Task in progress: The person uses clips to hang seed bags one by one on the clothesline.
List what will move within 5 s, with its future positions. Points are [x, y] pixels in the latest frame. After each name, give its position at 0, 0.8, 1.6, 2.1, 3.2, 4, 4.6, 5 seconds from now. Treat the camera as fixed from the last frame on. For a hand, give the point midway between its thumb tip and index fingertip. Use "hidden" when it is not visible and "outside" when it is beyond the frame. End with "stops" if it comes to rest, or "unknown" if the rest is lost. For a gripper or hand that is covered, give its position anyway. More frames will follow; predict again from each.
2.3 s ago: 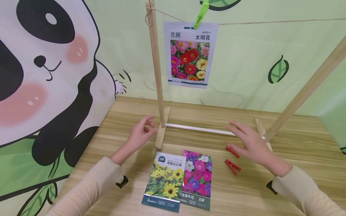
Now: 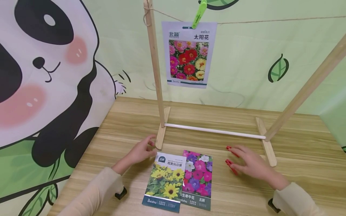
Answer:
left hand: [157, 141] [158, 145] [160, 150] [161, 153] stops
right hand: [223, 152] [224, 158] [224, 161] [224, 162] [225, 164] [226, 164] [228, 161] [229, 158]

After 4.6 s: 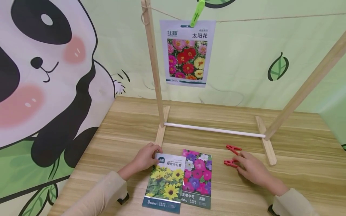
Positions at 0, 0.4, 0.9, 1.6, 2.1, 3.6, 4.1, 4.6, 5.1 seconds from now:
yellow sunflower seed bag: [165, 182] [165, 182] [165, 182] [164, 181] [164, 179] [166, 174] [167, 171] [170, 167] [170, 164]
red clothes clip: [231, 163] [232, 161] [233, 158] [233, 150] [234, 147] [235, 138] [235, 135] [234, 133] [235, 131]
left hand: [160, 154] [160, 154] [160, 153] [160, 151] [160, 149] [160, 143] [162, 140] [164, 137] [165, 134]
right hand: [228, 160] [229, 157] [229, 154] [229, 147] [231, 143] [232, 134] [231, 132] [231, 129] [231, 127]

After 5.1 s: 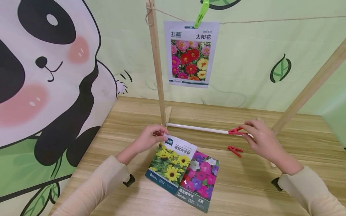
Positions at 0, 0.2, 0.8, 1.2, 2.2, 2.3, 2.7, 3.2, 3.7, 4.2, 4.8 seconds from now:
yellow sunflower seed bag: [171, 164] [171, 164] [171, 162] [171, 156] [180, 143] [181, 142] [185, 140] [186, 135] [189, 130] [194, 126] [199, 121]
red clothes clip: [237, 131] [237, 131] [237, 129] [238, 129] [237, 127] [237, 126] [238, 124] [238, 120] [239, 116] [241, 108] [249, 98]
left hand: [166, 134] [166, 134] [166, 132] [165, 130] [168, 121] [169, 120] [172, 118] [174, 113] [176, 110] [180, 105] [184, 99]
right hand: [233, 128] [232, 127] [235, 128] [235, 127] [233, 125] [232, 123] [236, 121] [234, 118] [235, 114] [239, 107] [246, 99]

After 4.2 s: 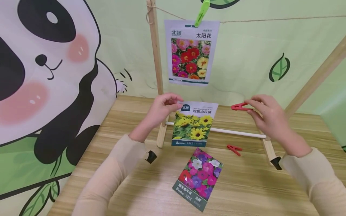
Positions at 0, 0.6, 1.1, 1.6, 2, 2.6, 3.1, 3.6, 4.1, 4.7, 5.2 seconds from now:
yellow sunflower seed bag: [194, 125] [199, 120] [203, 114] [206, 108] [211, 106] [215, 104] [219, 101] [222, 96] [225, 90] [226, 86] [226, 86]
red clothes clip: [241, 107] [248, 97] [252, 92] [255, 82] [257, 77] [254, 70] [257, 64] [262, 58] [262, 52] [263, 48] [264, 45]
left hand: [179, 104] [184, 98] [187, 92] [189, 86] [193, 83] [198, 79] [202, 76] [204, 72] [207, 66] [207, 63] [206, 63]
right hand: [238, 106] [246, 98] [251, 93] [254, 84] [256, 78] [254, 72] [256, 64] [261, 59] [264, 53] [263, 51] [263, 48]

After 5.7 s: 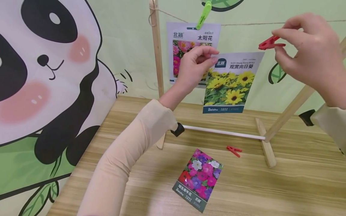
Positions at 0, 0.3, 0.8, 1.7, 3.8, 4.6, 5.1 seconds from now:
yellow sunflower seed bag: [232, 84] [232, 84] [232, 84] [238, 77] stops
red clothes clip: [270, 43] [269, 39] [270, 40] [277, 30] hidden hidden hidden
left hand: [212, 61] [211, 60] [212, 60] [216, 53] stops
right hand: [267, 45] [265, 43] [263, 43] [264, 30] unknown

